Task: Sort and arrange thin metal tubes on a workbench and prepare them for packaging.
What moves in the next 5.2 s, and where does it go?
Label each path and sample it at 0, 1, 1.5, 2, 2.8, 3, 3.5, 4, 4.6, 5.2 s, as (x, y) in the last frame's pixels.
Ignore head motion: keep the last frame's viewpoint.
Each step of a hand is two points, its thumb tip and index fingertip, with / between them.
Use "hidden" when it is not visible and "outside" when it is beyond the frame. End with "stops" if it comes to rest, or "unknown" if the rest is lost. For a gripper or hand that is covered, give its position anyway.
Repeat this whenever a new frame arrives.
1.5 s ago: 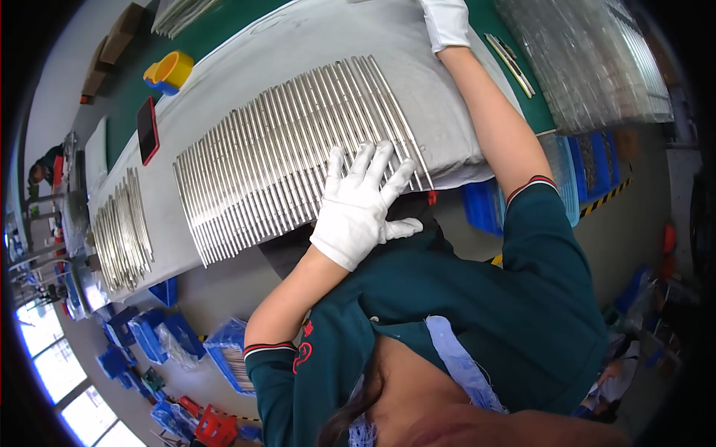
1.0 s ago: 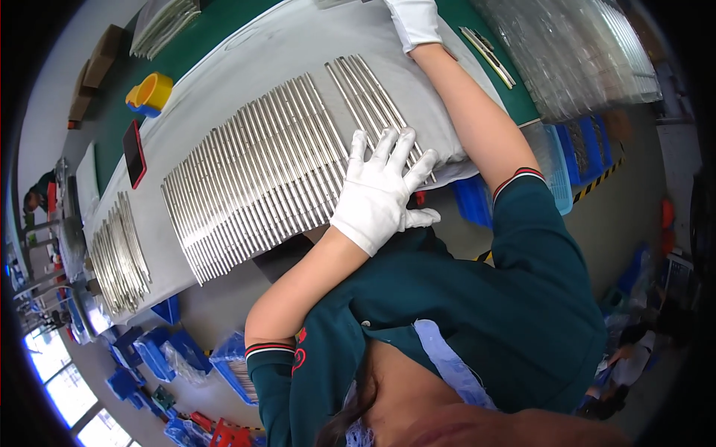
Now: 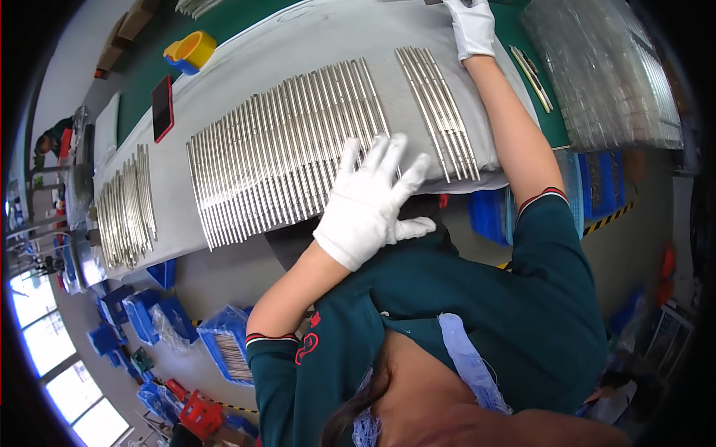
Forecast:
gray-brown sanding block: hidden (433, 1) outside outside outside outside outside outside outside outside
bunch of thin metal tubes: (358, 125) (398, 114) stops
bunch of thin metal tubes: (241, 170) (238, 170) (241, 171) (243, 171) (290, 148) (291, 147) (283, 151) (278, 151) (287, 148) (287, 151)
left hand: (427, 227)/(423, 156) (365, 219)/(332, 159) (335, 217)/(288, 164) (363, 220)/(317, 158) (282, 210)/(229, 186) (280, 211)/(229, 191) (254, 209)/(206, 196) (274, 210)/(222, 187) (260, 185)/(225, 169) (235, 152)/(209, 133)
right hand: outside outside outside outside outside outside outside outside (412, 7)/outside outside

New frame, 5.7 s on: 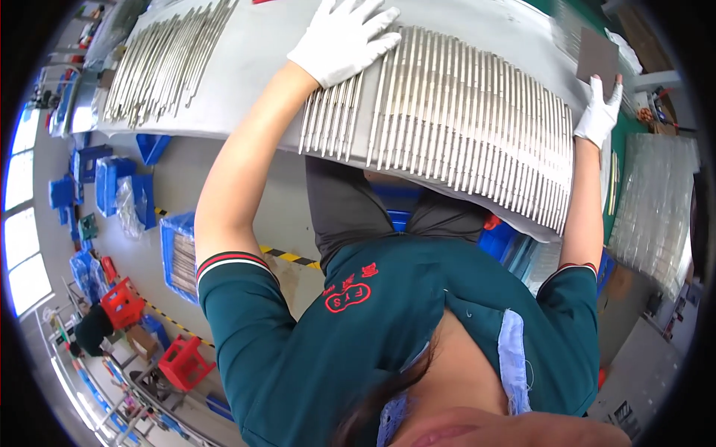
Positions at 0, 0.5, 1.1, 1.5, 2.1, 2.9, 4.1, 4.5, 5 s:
gray-brown sanding block: (597, 58) (595, 56) (598, 59) (600, 59) (593, 59) hidden (584, 73) hidden hidden
bunch of thin metal tubes: (515, 134) (515, 134) (515, 134) (515, 134) (515, 134) (515, 134) (515, 134) (512, 140) (524, 148)
bunch of thin metal tubes: (389, 96) (387, 101) (385, 91) (386, 92) (397, 105) (396, 108) (353, 88) (349, 86) (359, 83)
left hand: (393, 39)/(387, 14) (426, 41)/(415, 6) (366, 34)/(354, 1) (373, 31)/(359, 2) (451, 50)/(443, 15) (454, 55)/(447, 21) (449, 65)/(450, 28) (504, 89)/(501, 51) (507, 95)/(517, 58)

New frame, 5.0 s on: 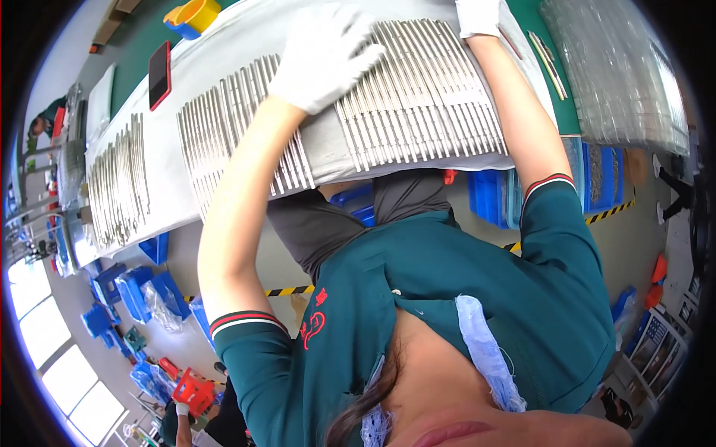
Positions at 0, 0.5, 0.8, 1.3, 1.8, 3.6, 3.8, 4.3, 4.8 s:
gray-brown sanding block: hidden hidden hidden hidden hidden (351, 43) (408, 62) (412, 103) (396, 88)
bunch of thin metal tubes: (418, 92) (425, 93) (420, 93) (417, 96) (420, 92) (426, 101) (426, 103) (416, 82) (408, 79)
left hand: (376, 53)/(368, 13) (387, 52)/(376, 19) (378, 58)/(373, 21) (435, 46)/(429, 15) (372, 49)/(358, 11) (391, 158)/(400, 176) (398, 164)/(403, 182) (393, 155)/(404, 177) (411, 129)/(420, 162)
right hand: outside outside outside outside outside (385, 54)/(361, 2) (433, 86)/(420, 33) (451, 125)/(425, 88) (446, 91)/(412, 61)

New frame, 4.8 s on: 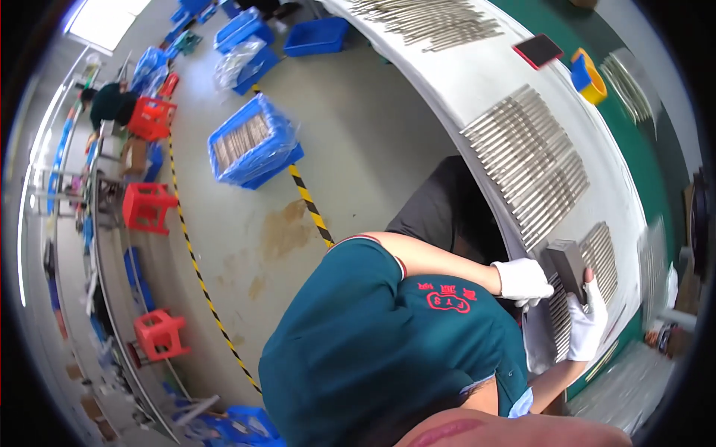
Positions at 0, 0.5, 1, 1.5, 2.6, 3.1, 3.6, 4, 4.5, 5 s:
gray-brown sanding block: (567, 268) (591, 287) (604, 283) (581, 279) (573, 307) (544, 270) (569, 301) (629, 291) (613, 287) (591, 281)
left hand: (551, 293)/(527, 306) (558, 286)/(536, 301) (555, 286)/(536, 301) (558, 290)/(539, 305) (544, 287)/(542, 299) (531, 294)/(506, 304) (526, 297)/(502, 301) (525, 288)/(507, 295) (522, 286)/(504, 290) (525, 282)/(508, 287)
right hand: (572, 305)/(589, 276) (593, 311)/(608, 282) (605, 309)/(630, 285) (586, 303)/(602, 271) (579, 328)/(596, 302) (547, 305)/(564, 272) (566, 329)/(582, 300) (638, 290)/(656, 289) (638, 289)/(655, 297) (638, 285)/(654, 290)

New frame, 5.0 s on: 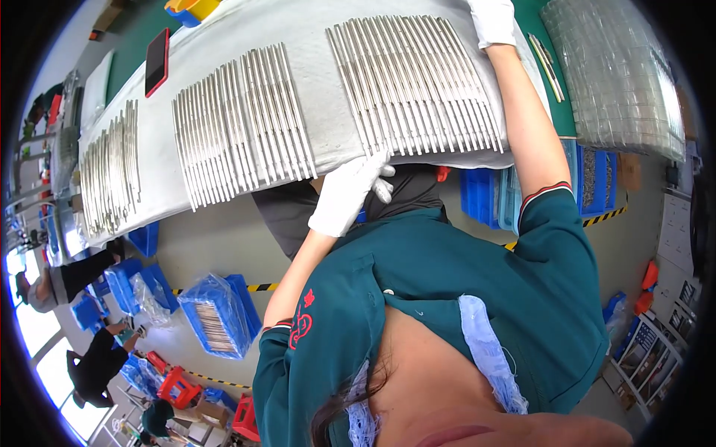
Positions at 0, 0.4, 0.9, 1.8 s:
gray-brown sanding block: (408, 64) (378, 107) (367, 113) hidden
left hand: (379, 155)/(386, 170) (382, 156)/(378, 190) (389, 157)/(382, 192) (377, 177)/(389, 179)
right hand: outside (410, 114)/(371, 83) (416, 118)/(375, 89) outside

